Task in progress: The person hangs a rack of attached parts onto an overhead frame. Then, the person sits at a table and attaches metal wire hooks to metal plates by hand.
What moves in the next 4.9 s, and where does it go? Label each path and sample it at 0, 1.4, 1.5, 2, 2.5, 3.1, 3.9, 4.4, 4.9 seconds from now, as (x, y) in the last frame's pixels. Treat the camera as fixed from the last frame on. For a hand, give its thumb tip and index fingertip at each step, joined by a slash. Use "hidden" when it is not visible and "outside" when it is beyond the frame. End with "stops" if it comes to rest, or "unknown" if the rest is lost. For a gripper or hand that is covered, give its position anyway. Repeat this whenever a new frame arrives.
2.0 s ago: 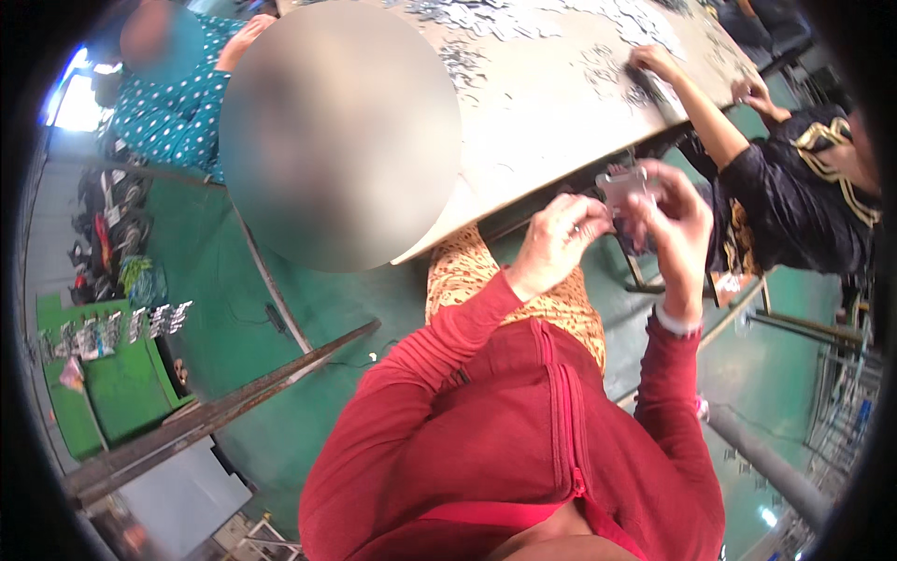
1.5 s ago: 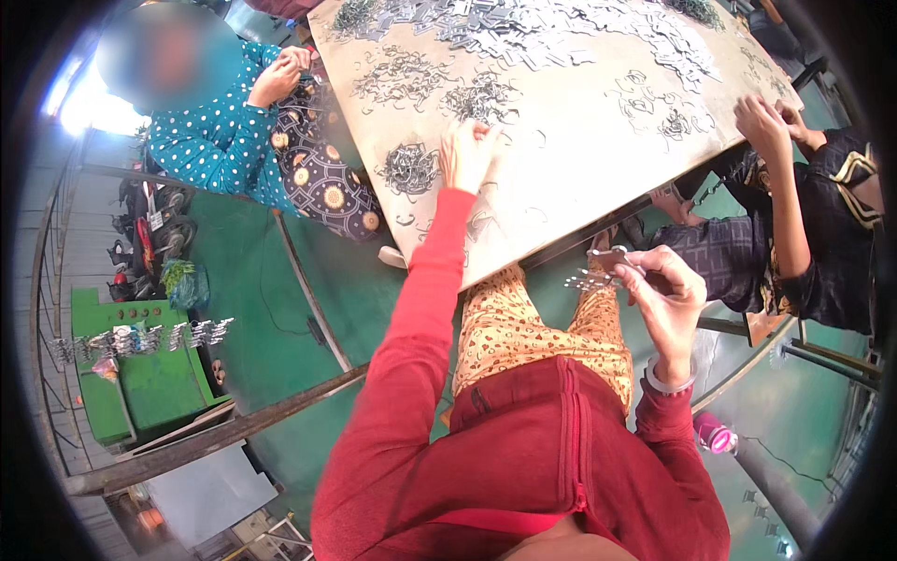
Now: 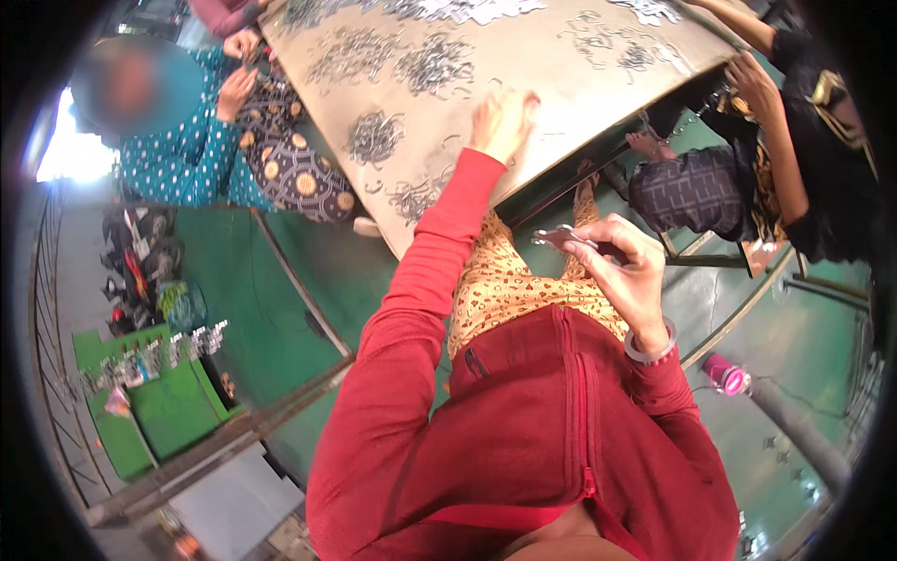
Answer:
chain of metal plates and wire hooks: (558, 238) (537, 248) (532, 241) (501, 208) (557, 179) (564, 191) (536, 175) (554, 180) (574, 185)
flat notched metal plate: hidden hidden hidden hidden hidden hidden (514, 0) (514, 11) (572, 139)
left hand: (531, 109)/(530, 105) (567, 100)/(556, 101) (534, 93)/(525, 98) (438, 85)/(439, 75) (504, 100)/(507, 96) (571, 142)/(568, 142) (582, 228)/(582, 215) (564, 215)/(568, 211) (572, 189)/(570, 181)
right hand: (575, 248)/(581, 235) (554, 249)/(556, 240) (550, 240)/(553, 231) (523, 213)/(519, 204) (576, 169)/(577, 163) (592, 171)/(594, 168) (509, 11)/(510, 3) (522, 11)/(519, 3) (595, 152)/(595, 131)

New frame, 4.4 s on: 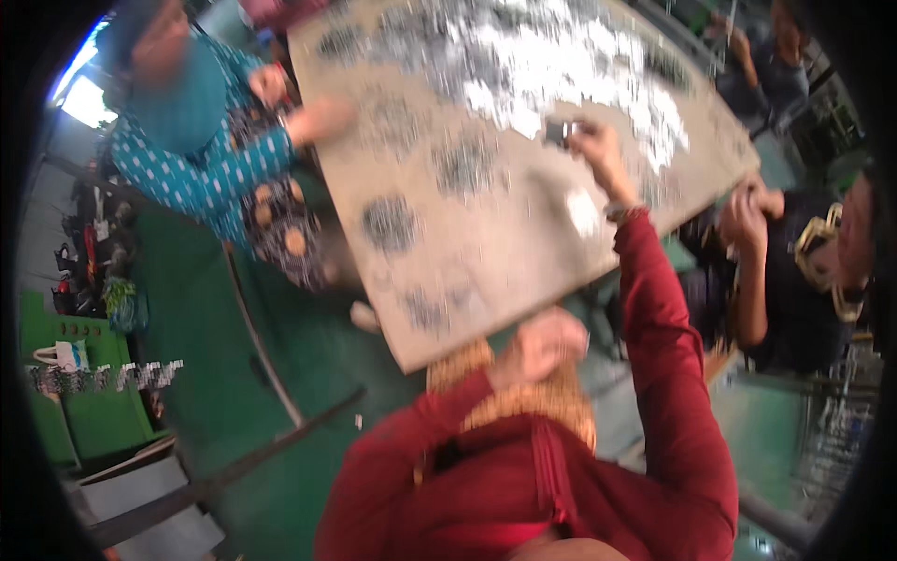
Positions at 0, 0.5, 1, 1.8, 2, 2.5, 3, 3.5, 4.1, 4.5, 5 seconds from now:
chain of metal plates and wire hooks: (568, 315) (585, 324) (594, 323) (607, 313) (587, 327) (602, 318) (593, 307) (606, 315) (610, 336) (608, 338) (577, 321)
flat notched metal plate: (561, 132) (597, 287) (604, 287) (616, 298) (601, 289) (612, 316) (603, 304) (613, 304) (613, 309) hidden hidden
flat notched metal plate: hidden hidden (575, 132) (575, 132) (575, 132) (575, 132) (575, 132) (575, 132) (575, 132) (575, 132) (589, 172)
left hand: (572, 348)/(577, 346) (584, 326)/(583, 319) (592, 333)/(589, 326) (601, 336)/(599, 326) (589, 323)/(584, 316) (591, 331)/(591, 324) (494, 185)/(483, 180) (492, 173)/(484, 176) (623, 295)/(614, 289) (597, 339)/(598, 334) (571, 350)/(582, 344)
right hand: (568, 135)/(566, 124) (613, 301)/(615, 280) (620, 298)/(622, 281) (633, 301)/(624, 281) (615, 295)/(615, 278) (617, 325)/(624, 315) (604, 318)/(618, 309) (621, 316)/(628, 303) (620, 322)/(627, 309) (642, 278)/(633, 261) (562, 122)/(570, 116)

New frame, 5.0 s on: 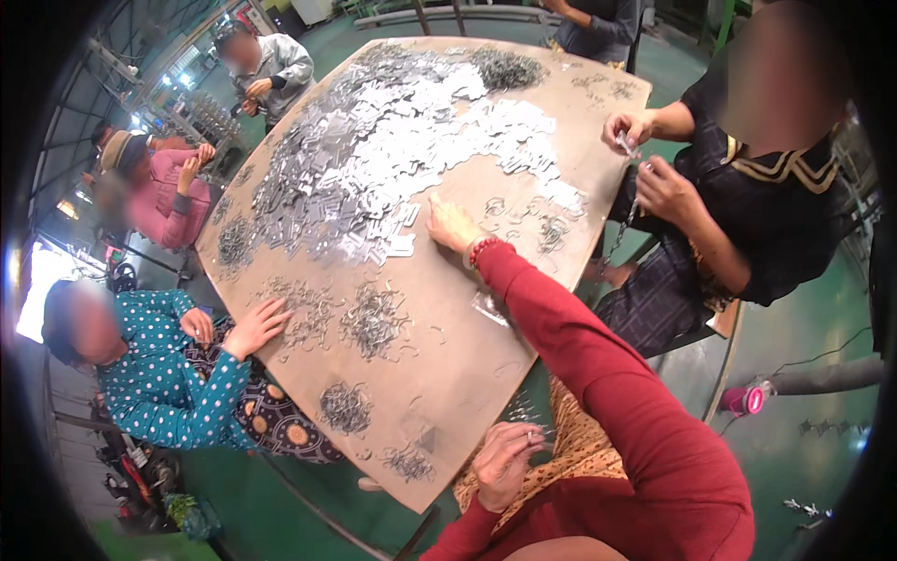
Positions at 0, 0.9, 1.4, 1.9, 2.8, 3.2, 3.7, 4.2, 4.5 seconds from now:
chain of metal plates and wire hooks: (524, 418) (529, 436) (547, 431) (519, 440) (531, 432) (546, 443) (542, 466) (722, 517) (807, 518)
flat notched metal plate: (455, 282) (519, 432) (521, 426) (512, 468) (528, 445) (558, 440) (676, 487) (798, 513) hidden
left hand: (534, 442)/(536, 438) (531, 423)/(529, 415) (540, 424)/(537, 418) (502, 427)/(475, 404) (379, 338)/(375, 333) (536, 426)/(531, 409) (555, 417)/(560, 412) (766, 472)/(779, 471) (665, 407)/(678, 393)
right hand: (432, 219)/(437, 205) (531, 392)/(527, 366) (537, 389)/(532, 365) (542, 430)/(537, 419) (549, 417)/(545, 402) (560, 407)/(558, 391) (568, 410)/(567, 397) (758, 463)/(776, 454) unknown

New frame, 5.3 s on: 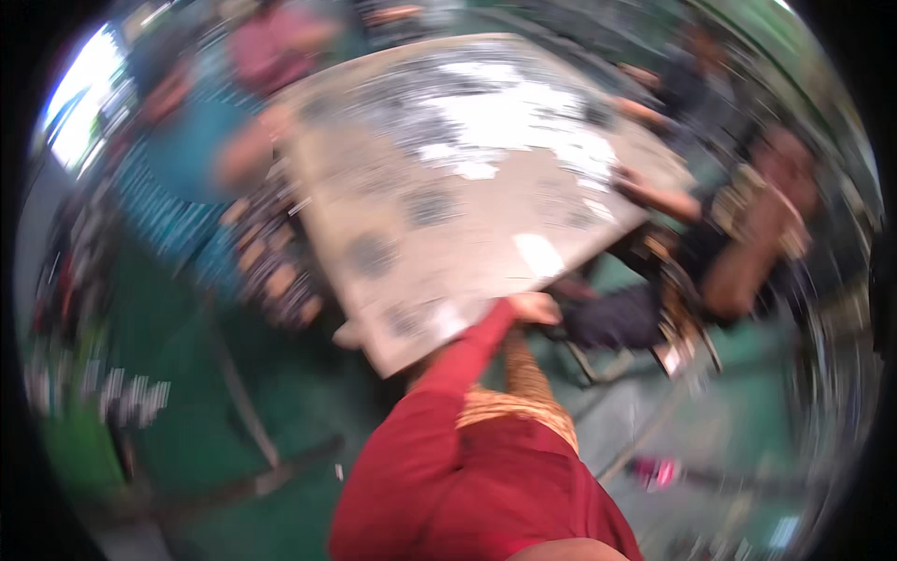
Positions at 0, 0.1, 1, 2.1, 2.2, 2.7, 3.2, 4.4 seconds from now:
left hand: (554, 325)/(557, 320) (545, 328)/(550, 324) (559, 359)/(559, 355) (485, 257)/(488, 235) (483, 251)/(484, 231) (445, 142)/(444, 142) (424, 189)/(423, 184) (494, 272)/(491, 269)
right hand: (834, 422)/(839, 423) (774, 375)/(781, 371) (631, 287)/(632, 283) (561, 224)/(566, 222) (550, 220)/(554, 216) (551, 228)/(560, 228) (466, 180)/(470, 171) (511, 286)/(505, 272)

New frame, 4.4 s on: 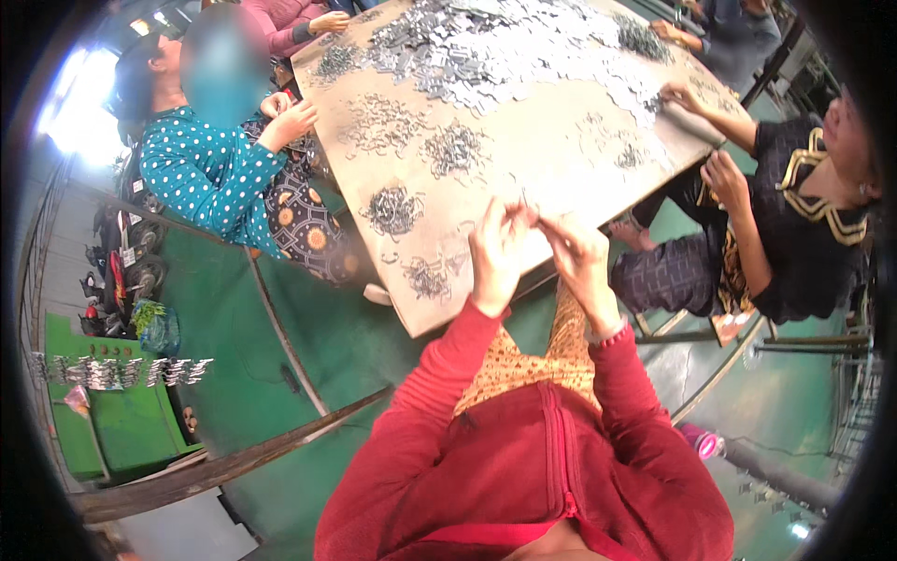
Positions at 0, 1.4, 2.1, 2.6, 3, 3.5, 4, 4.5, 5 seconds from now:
short chain of metal plates and wire hooks: (530, 224) (557, 288) (551, 305) (556, 281) (563, 271) (562, 270) (581, 255) (589, 262) (579, 267)
flat notched metal plate: hidden hidden (539, 172) (539, 176) (563, 226) (566, 236) (588, 243) (595, 249) (585, 255)
left hand: (526, 220)/(524, 217) (562, 293)/(554, 286) (555, 309)/(543, 304) (553, 283)/(547, 277) (555, 262)/(556, 257) (557, 277)/(552, 264) (473, 134)/(473, 131) (485, 146)/(481, 143) (585, 238)/(586, 234)
right hand: (550, 236)/(542, 221) (524, 126)/(516, 101) (560, 174)/(535, 161) (546, 177)/(545, 167) (577, 222)/(575, 208) (575, 237)/(576, 221) (596, 248)/(598, 232) (606, 253)/(607, 238) (594, 261)/(594, 252)

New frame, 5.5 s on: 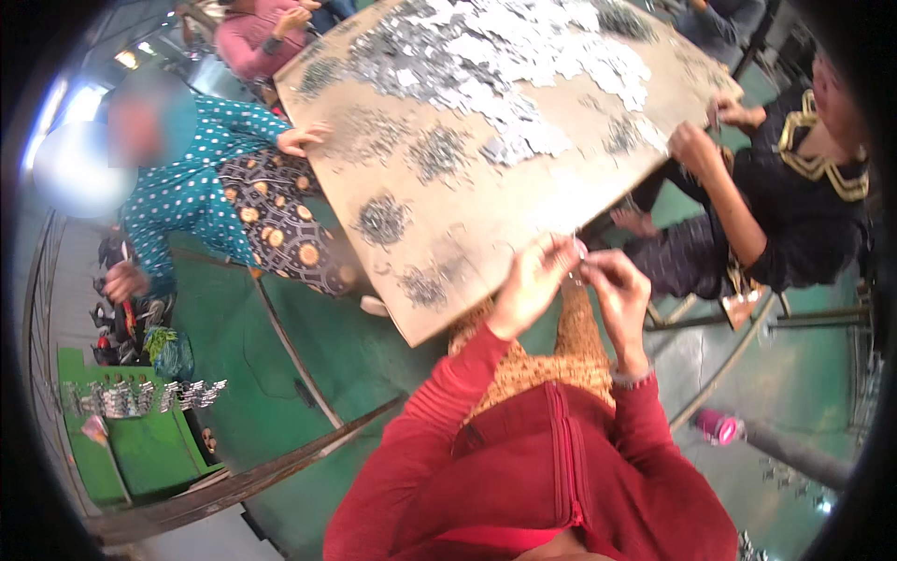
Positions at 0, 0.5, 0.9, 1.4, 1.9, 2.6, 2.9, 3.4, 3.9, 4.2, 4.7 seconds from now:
short chain of metal plates and wire hooks: (576, 269) (574, 273) (556, 282) (563, 295) (556, 273) (556, 264) (558, 262) (566, 276) (571, 293) (584, 285) (581, 287)
flat notched metal plate: hidden hidden hidden (534, 151) (550, 205) (557, 248) (560, 255) (569, 265) (577, 283) (591, 282) (584, 279)
left hand: (576, 251)/(581, 250) (575, 269)/(568, 269) (554, 280)/(549, 278) (560, 291)/(555, 291) (550, 261)/(545, 258) (551, 290)/(544, 276) (448, 164)/(446, 154) (455, 161)/(453, 158) (433, 135)/(432, 131) (465, 128)/(463, 120) (520, 186)/(521, 183)
right hand: (587, 269)/(588, 262) (558, 154)/(558, 128) (558, 140)/(551, 127) (550, 157)/(528, 143) (561, 202)/(556, 187) (565, 255)/(565, 235) (571, 261)/(572, 244) (577, 274)/(577, 257) (585, 292)/(586, 275) (599, 293)/(598, 276) (597, 288)/(596, 273)

